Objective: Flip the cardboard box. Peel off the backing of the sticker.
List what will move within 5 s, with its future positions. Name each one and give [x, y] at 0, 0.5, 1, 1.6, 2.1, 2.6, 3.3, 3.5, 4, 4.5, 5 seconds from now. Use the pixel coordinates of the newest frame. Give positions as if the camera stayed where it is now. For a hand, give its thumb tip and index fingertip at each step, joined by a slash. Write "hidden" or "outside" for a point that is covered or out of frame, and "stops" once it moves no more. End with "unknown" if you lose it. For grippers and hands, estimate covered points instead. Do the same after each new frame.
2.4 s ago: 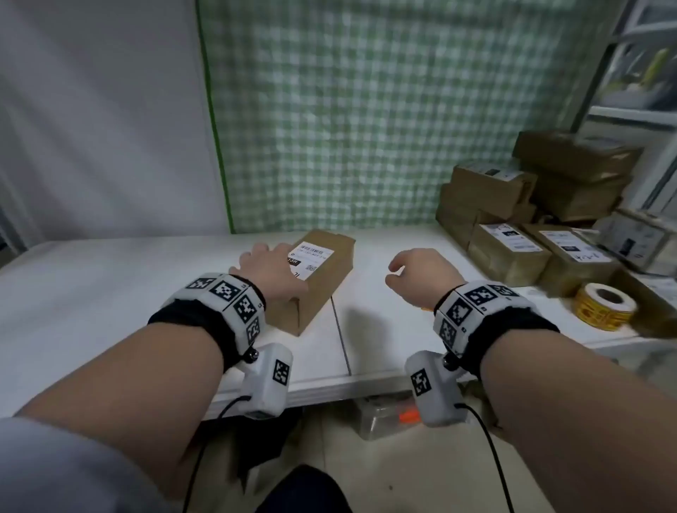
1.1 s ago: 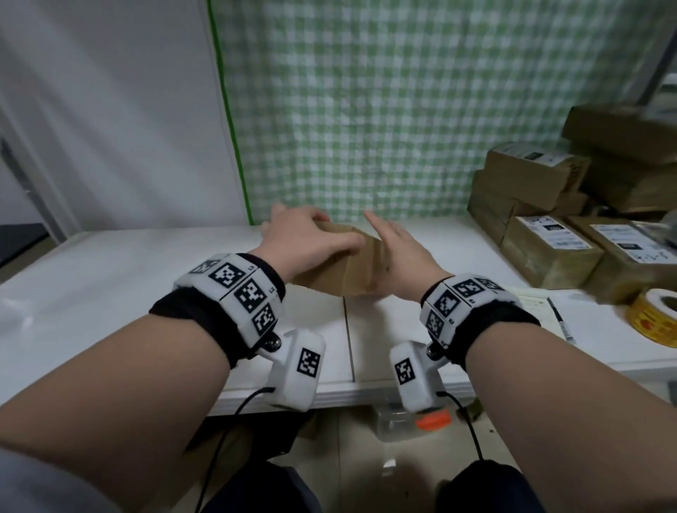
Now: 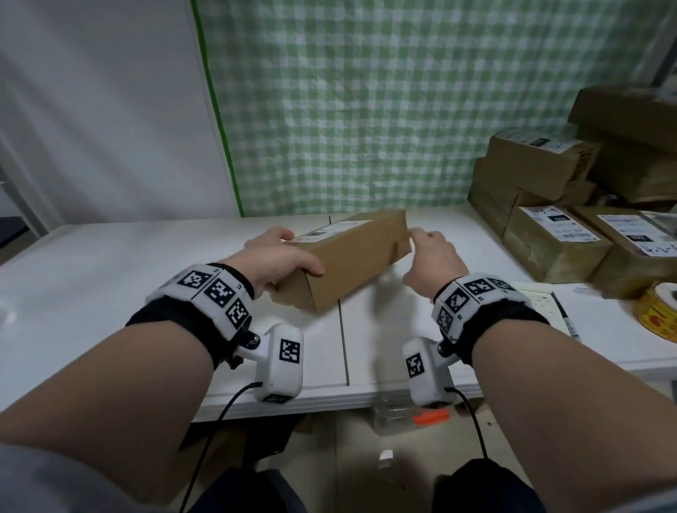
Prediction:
long cardboard box with white shipping label: [341, 257] [361, 269] [367, 263] [369, 265] [349, 292] stops
yellow and red fragile sticker: hidden [442, 290] [443, 289] [444, 282] [425, 247] [378, 254] [372, 247] [372, 248] [390, 262] [386, 274] [385, 288]
left hand: [327, 270]/[302, 239] [331, 305]/[322, 256] [373, 290]/[351, 241] [353, 303]/[347, 241] [411, 236]/[413, 244] [364, 263]/[377, 251] [364, 260]/[367, 246] [365, 261]/[367, 246] [379, 270]/[383, 274] [377, 276]/[371, 283] [383, 269]/[385, 278]
right hand: [417, 272]/[406, 234] [458, 295]/[456, 301] [451, 298]/[457, 296] [459, 289]/[454, 304] [432, 247]/[421, 243] [404, 262]/[399, 266] [378, 276]/[381, 281] [377, 274]/[382, 279] [382, 277]/[381, 281] [381, 284]/[386, 290] [379, 264]/[391, 279]

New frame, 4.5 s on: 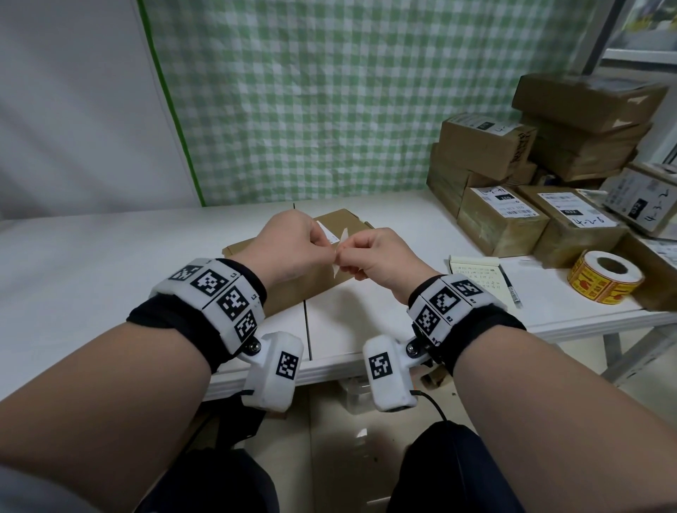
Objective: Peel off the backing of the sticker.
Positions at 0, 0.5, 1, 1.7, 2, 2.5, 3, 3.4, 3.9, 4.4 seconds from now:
yellow and red fragile sticker: [341, 250] [339, 263] [336, 242] [339, 240] [341, 255] [343, 258] [341, 248] [342, 237] [350, 236] [348, 245]
white sticker backing paper: hidden hidden [335, 238] [339, 239] [341, 256] [343, 259] [339, 248] [337, 235] [335, 230] [329, 243]
left hand: [332, 252]/[328, 260] [337, 245]/[339, 254] [326, 233]/[338, 237] [327, 237]/[328, 237] [335, 247]/[343, 245] [344, 246]/[339, 249] [332, 244]/[319, 243] [329, 234]/[331, 236] [333, 243]/[328, 244] [320, 246]/[334, 237]
right hand: [336, 260]/[340, 265] [333, 241]/[343, 253] [339, 235]/[343, 242] [352, 234]/[352, 238] [334, 233]/[343, 246] [329, 242]/[341, 243] [344, 234]/[356, 239] [329, 247]/[327, 246] [338, 241]/[343, 249] [351, 250]/[349, 252]

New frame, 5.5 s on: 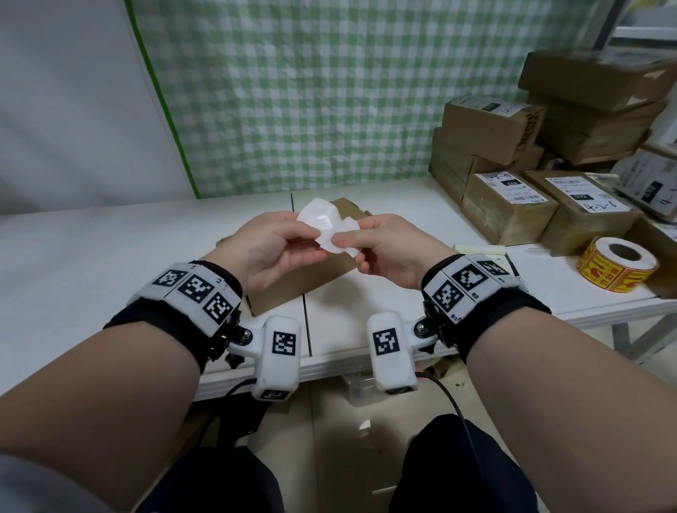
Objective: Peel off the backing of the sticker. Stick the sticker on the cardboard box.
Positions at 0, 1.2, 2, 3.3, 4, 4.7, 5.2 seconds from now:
long cardboard box with white shipping label: [305, 267] [305, 267] [308, 252] [305, 248] [292, 253] [282, 251] [283, 251]
yellow and red fragile sticker: [342, 237] [340, 235] [317, 272] [309, 275] [299, 266] [294, 252] [293, 253]
white sticker backing paper: [318, 218] [322, 235] hidden hidden hidden hidden hidden
left hand: [317, 234]/[330, 227] [316, 249]/[319, 231] [293, 236]/[295, 225] [299, 259]/[295, 235] [292, 254]/[264, 238] [275, 239]/[263, 244] [274, 240]/[262, 242]
right hand: [331, 242]/[335, 240] [337, 224]/[336, 234] [331, 280]/[338, 266] [322, 271]/[329, 265] [296, 241]/[323, 212] [286, 250]/[323, 202] [319, 227]/[334, 198]

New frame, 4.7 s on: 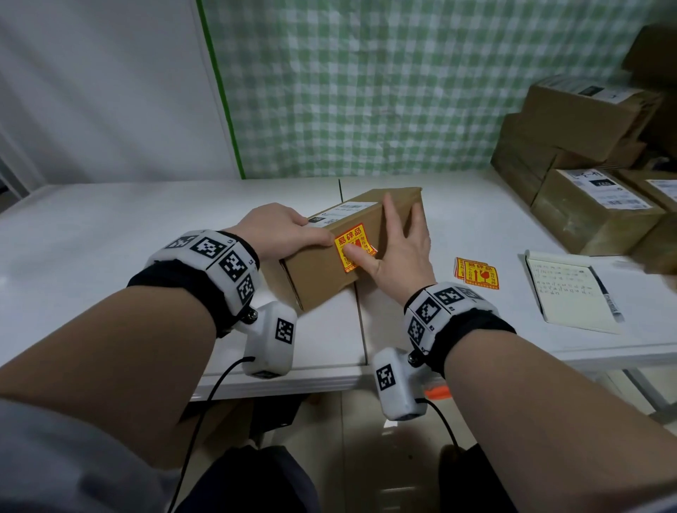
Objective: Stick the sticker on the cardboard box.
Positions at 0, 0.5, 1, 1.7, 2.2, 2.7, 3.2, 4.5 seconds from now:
long cardboard box with white shipping label: [344, 246] [344, 246] [344, 247] [342, 247] [337, 243] [337, 241] [334, 242] [346, 167]
yellow and red fragile sticker: [355, 248] [354, 248] [338, 253] [343, 245] [338, 240] [332, 235] [343, 236] [343, 236]
left hand: [338, 232]/[320, 235] [337, 233]/[319, 233] [328, 234]/[322, 236] [321, 231]/[314, 235] [310, 229]/[306, 238] [308, 227]/[301, 239] [317, 219]/[309, 233] [304, 189]/[301, 137]
right hand: [345, 244]/[389, 193] [383, 221]/[401, 189] [342, 188]/[342, 191] [371, 174]/[387, 157] [331, 184]/[348, 159] [351, 192]/[368, 164] [391, 197]/[411, 178] [392, 183]/[386, 158]

